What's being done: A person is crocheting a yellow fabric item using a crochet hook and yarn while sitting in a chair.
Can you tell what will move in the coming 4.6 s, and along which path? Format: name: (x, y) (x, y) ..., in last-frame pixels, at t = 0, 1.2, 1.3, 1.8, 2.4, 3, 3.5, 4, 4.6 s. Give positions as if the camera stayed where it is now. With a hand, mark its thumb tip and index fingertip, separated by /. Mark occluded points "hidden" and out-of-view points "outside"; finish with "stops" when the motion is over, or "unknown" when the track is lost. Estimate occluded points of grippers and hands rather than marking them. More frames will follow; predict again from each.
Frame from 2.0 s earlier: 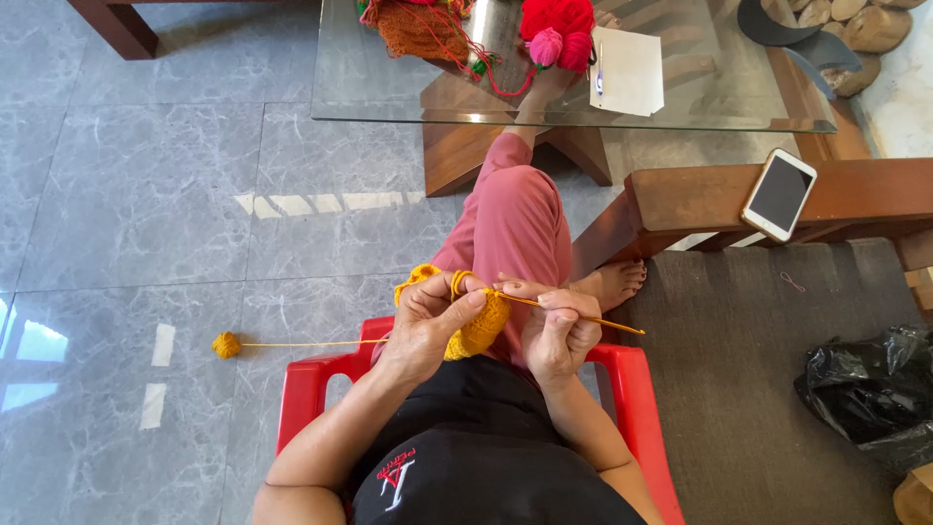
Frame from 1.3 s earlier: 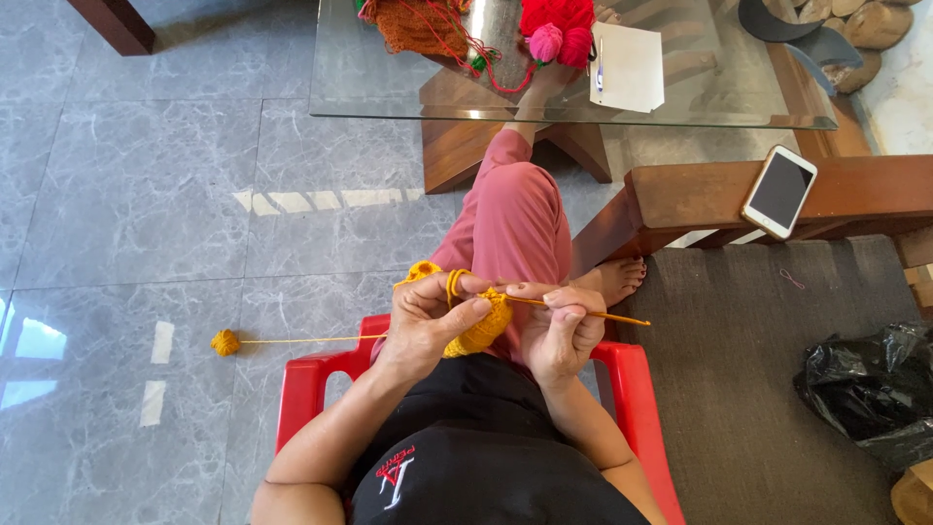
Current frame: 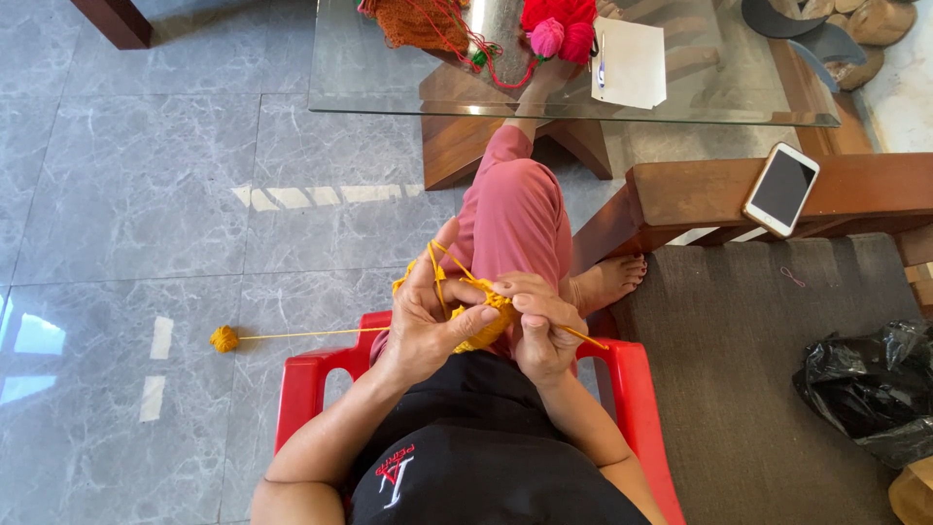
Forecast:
orange crochet hook: (542, 318) (559, 343) (554, 343) (559, 302) (553, 304) (552, 284) (562, 298) (568, 284) (564, 287)
yellow crocheted fabric piece: (478, 324) (462, 329) (455, 337) (461, 340) (475, 308) (473, 319) (461, 318) (476, 323) (472, 320)
left hand: (501, 314)/(452, 223) (465, 312)/(458, 242) (452, 310)/(455, 247) (488, 309)/(470, 247) (495, 304)/(479, 244) (491, 307)/(480, 248) (477, 306)/(483, 257) (499, 311)/(494, 286) (495, 306)/(476, 241)
right hand: (534, 318)/(514, 301) (552, 343)/(531, 327) (550, 348)/(531, 334) (557, 299)/(534, 300) (543, 296)/(524, 289) (561, 280)/(536, 282) (554, 294)/(533, 297) (583, 278)/(560, 283) (570, 287)/(537, 288)

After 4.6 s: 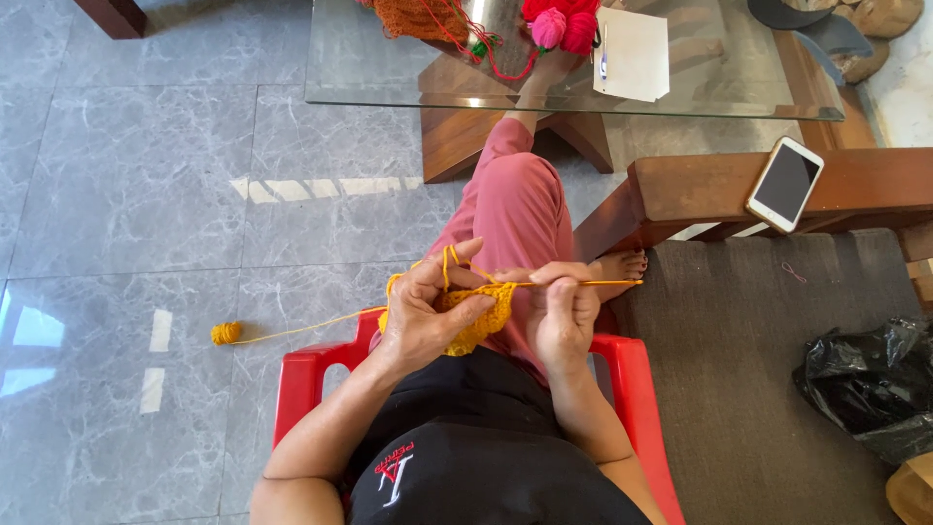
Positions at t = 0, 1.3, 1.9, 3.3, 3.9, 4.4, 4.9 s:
orange crochet hook: (566, 283) (561, 279) (575, 299) (518, 315) (559, 330) (568, 311) (570, 284)
yellow crocheted fabric piece: (472, 316) (476, 326) (470, 325) (461, 332) (466, 332) (473, 327) (480, 323)
left hand: (495, 302)/(477, 235) (499, 309)/(480, 237) (487, 303)/(474, 244) (501, 298)/(478, 235) (492, 303)/(475, 238) (494, 308)/(482, 253) (473, 288)/(465, 303)
right hand: (572, 283)/(538, 283) (583, 269)/(555, 279) (575, 295)/(550, 295) (498, 305)/(498, 288) (547, 327)/(531, 309) (567, 312)/(537, 303) (579, 282)/(553, 287)

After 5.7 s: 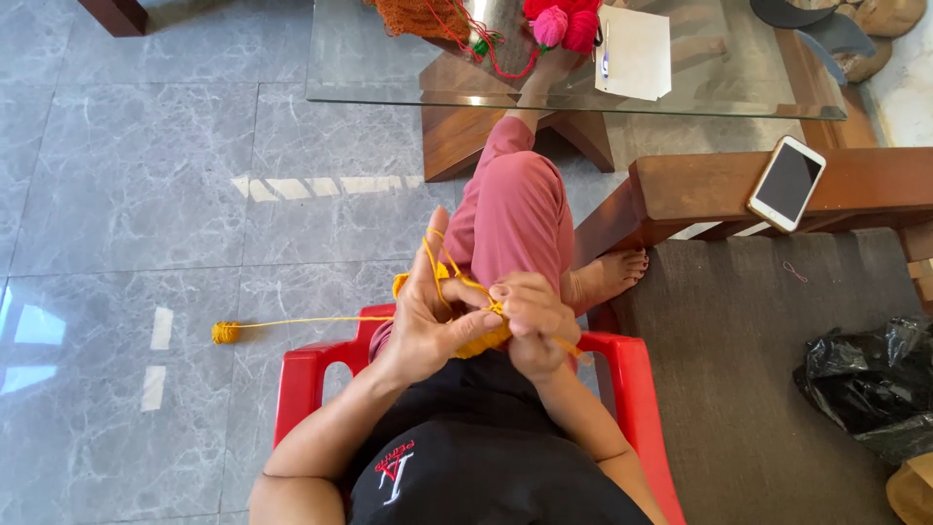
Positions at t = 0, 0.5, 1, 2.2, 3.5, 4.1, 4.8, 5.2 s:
orange crochet hook: (528, 319) (567, 330) (576, 329) (541, 329) (565, 308) (567, 307) (527, 304) (544, 297)
yellow crocheted fabric piece: (475, 331) (474, 326) (471, 331) (467, 320) (465, 323) (467, 324) (437, 298) (464, 303)
left hand: (502, 320)/(441, 218) (492, 314)/(439, 214) (482, 309)/(447, 218) (471, 301)/(444, 233) (479, 305)/(466, 243) (483, 305)/(475, 271) (478, 293)/(488, 271) (473, 288)/(463, 256)
right hand: (513, 325)/(503, 307) (559, 323)/(535, 309) (574, 324)/(548, 320) (528, 328)/(514, 310) (563, 305)/(546, 299) (565, 301)/(550, 299) (492, 289)/(483, 286) (520, 280)/(502, 277)

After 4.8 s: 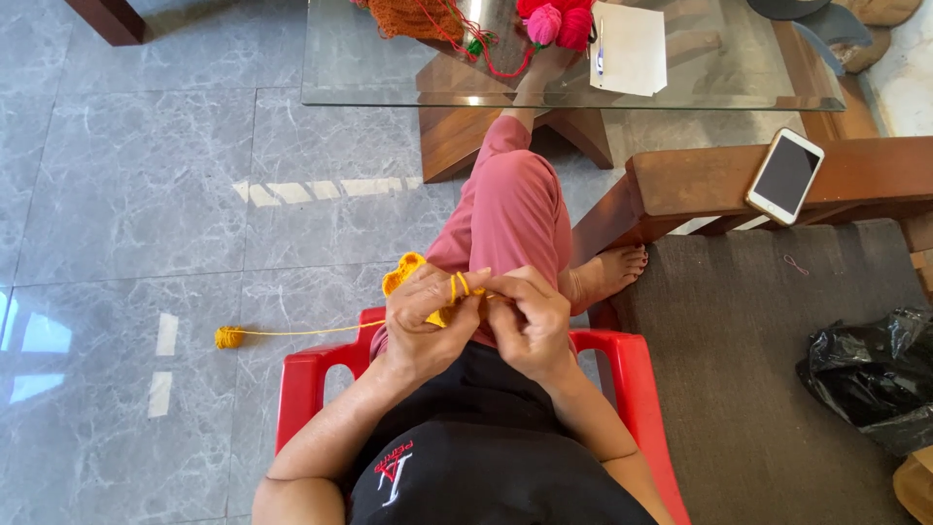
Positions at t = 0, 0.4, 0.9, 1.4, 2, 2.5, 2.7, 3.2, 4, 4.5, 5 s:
orange crochet hook: (525, 303) (542, 296) (565, 296) (564, 299) (569, 305) (564, 301) (564, 302) (554, 292) (541, 286) (546, 316) (551, 312)
yellow crocheted fabric piece: (434, 299) (462, 303) (467, 311) stops
left hand: (476, 294)/(485, 271) (471, 289)/(461, 257) (468, 285)/(470, 265) (465, 286)/(469, 274) (466, 284)/(471, 271) (467, 287)/(471, 273) (476, 292)/(475, 275) (484, 291)/(478, 279) (482, 286)/(477, 258) (477, 285)/(474, 258) (473, 281)/(471, 264)
right hand: (489, 289)/(481, 286) (518, 280)/(500, 277) (575, 292)/(544, 291) (572, 296)/(540, 293) (577, 302)/(545, 297) (571, 299)/(538, 295) (572, 301)/(540, 297) (568, 290)/(536, 295) (540, 285)/(524, 278) (537, 316)/(521, 303) (551, 319)/(535, 302)

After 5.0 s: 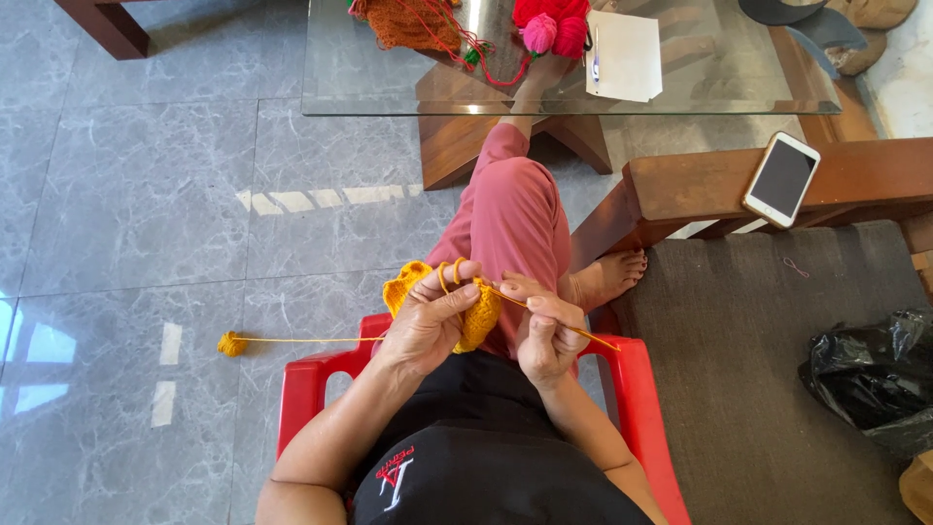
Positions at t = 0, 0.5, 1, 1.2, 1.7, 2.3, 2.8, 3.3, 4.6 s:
orange crochet hook: (548, 316) (553, 316) (541, 315) (534, 313) (512, 310) (541, 323) (554, 330) (539, 313) (525, 320)
yellow crocheted fabric piece: (472, 316) (474, 315) (475, 318) (477, 320) (470, 321) (464, 319) (457, 332) (468, 323) (473, 328)
left hand: (472, 287)/(469, 270) (474, 287)/(473, 271) (485, 294)/(472, 251) (500, 307)/(452, 228) (482, 308)/(448, 238) (467, 298)/(444, 241) (474, 318)/(470, 249) (495, 315)/(460, 228) (503, 320)/(466, 238)
right hand: (549, 323)/(533, 306) (553, 316)/(539, 302) (527, 311)/(518, 300) (519, 311)/(512, 296) (505, 312)/(496, 302) (531, 317)/(518, 307) (541, 332)/(526, 319) (520, 309)/(508, 301) (510, 316)/(507, 305)

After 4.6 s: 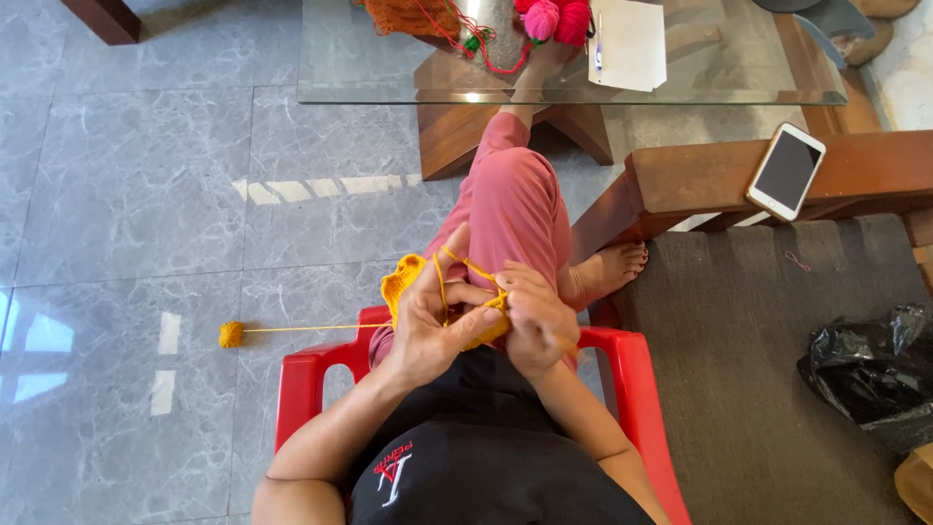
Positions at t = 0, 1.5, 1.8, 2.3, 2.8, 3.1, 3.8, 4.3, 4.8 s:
orange crochet hook: (525, 314) (517, 335) (514, 326) (543, 332) (556, 304) (555, 286) (513, 321) (536, 312) (549, 331)
yellow crocheted fabric piece: (472, 321) (454, 312) (456, 317) (466, 323) (469, 322) (471, 311) (458, 314) stops
left hand: (503, 314)/(465, 229) (475, 297)/(462, 238) (493, 308)/(457, 232) (485, 303)/(469, 242) (486, 307)/(475, 247) (479, 296)/(479, 290) (485, 303)/(462, 241) (486, 300)/(456, 231) (476, 297)/(455, 241)
right hand: (510, 309)/(507, 298) (491, 328)/(487, 310) (491, 325)/(493, 311) (538, 334)/(522, 315) (544, 295)/(530, 299) (565, 286)/(544, 282) (486, 309)/(483, 299) (524, 311)/(512, 295) (526, 319)/(519, 306)

